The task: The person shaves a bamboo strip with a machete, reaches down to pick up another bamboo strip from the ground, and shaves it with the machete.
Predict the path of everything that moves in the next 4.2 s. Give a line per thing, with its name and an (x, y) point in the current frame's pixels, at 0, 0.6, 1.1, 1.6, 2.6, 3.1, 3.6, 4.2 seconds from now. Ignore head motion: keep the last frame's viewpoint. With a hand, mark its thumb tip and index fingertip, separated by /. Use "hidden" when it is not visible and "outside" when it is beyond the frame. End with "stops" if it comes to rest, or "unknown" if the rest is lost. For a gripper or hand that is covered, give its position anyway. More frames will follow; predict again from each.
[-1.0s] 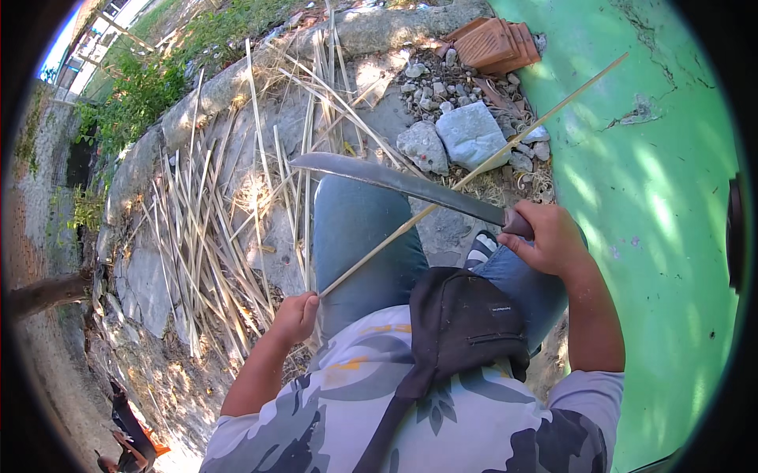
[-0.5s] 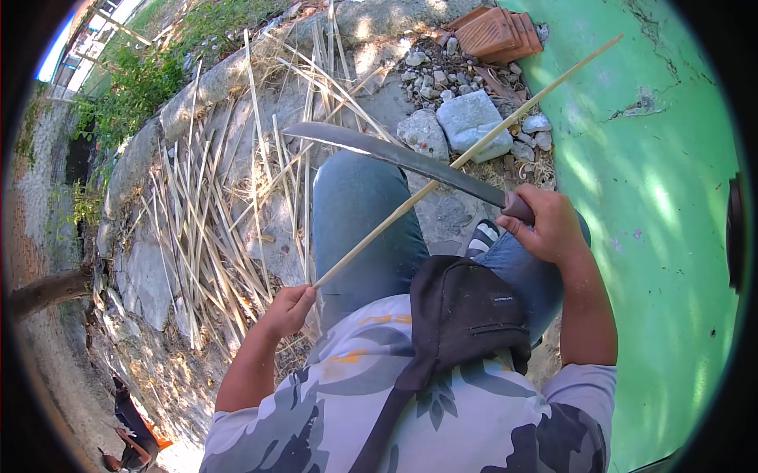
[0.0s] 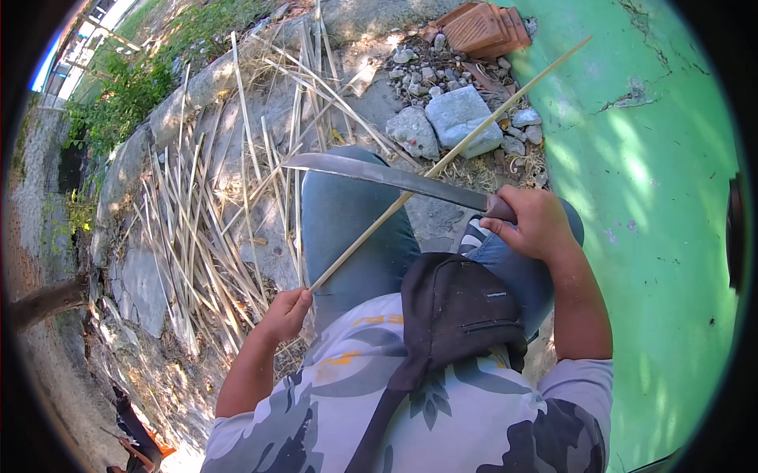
long steel machete with brown handle: (405, 181) (458, 108) (434, 105) (428, 138) (486, 73) (468, 80) (469, 75) (465, 82)
long thin bamboo strip: (443, 163) (449, 162) (450, 157) (454, 156) (450, 150) (445, 141) (443, 147) (446, 150)
right hand: (483, 222)/(505, 205) (522, 176)/(531, 167) (515, 168)/(524, 159) (527, 165)/(534, 157) (540, 152)/(545, 148) (534, 149)/(540, 144) stops

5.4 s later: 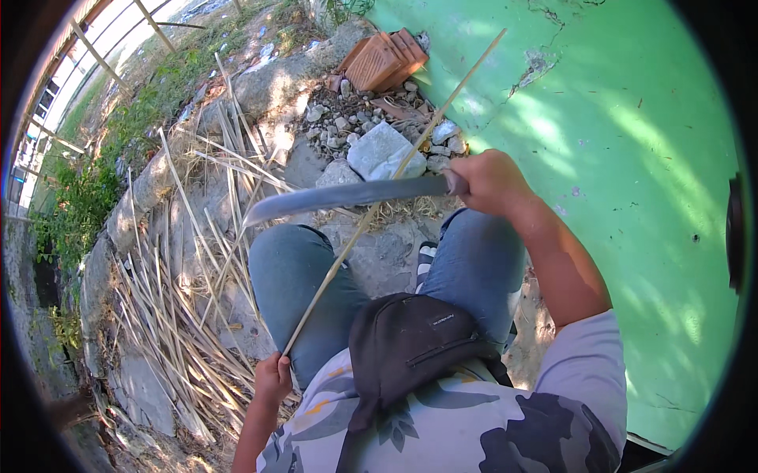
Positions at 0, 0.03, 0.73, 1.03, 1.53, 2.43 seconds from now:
long steel machete with brown handle: (355, 193) (365, 167) (366, 135) (349, 158) (368, 116) (322, 201)
long thin bamboo strip: (384, 192) (382, 190) (375, 187) (370, 191) (374, 189) (370, 175)
right hand: (459, 182)/(462, 176) (467, 175)/(469, 169) (452, 184)/(453, 176) (447, 190)/(445, 183) (446, 170)/(449, 162) (425, 203)/(425, 192)

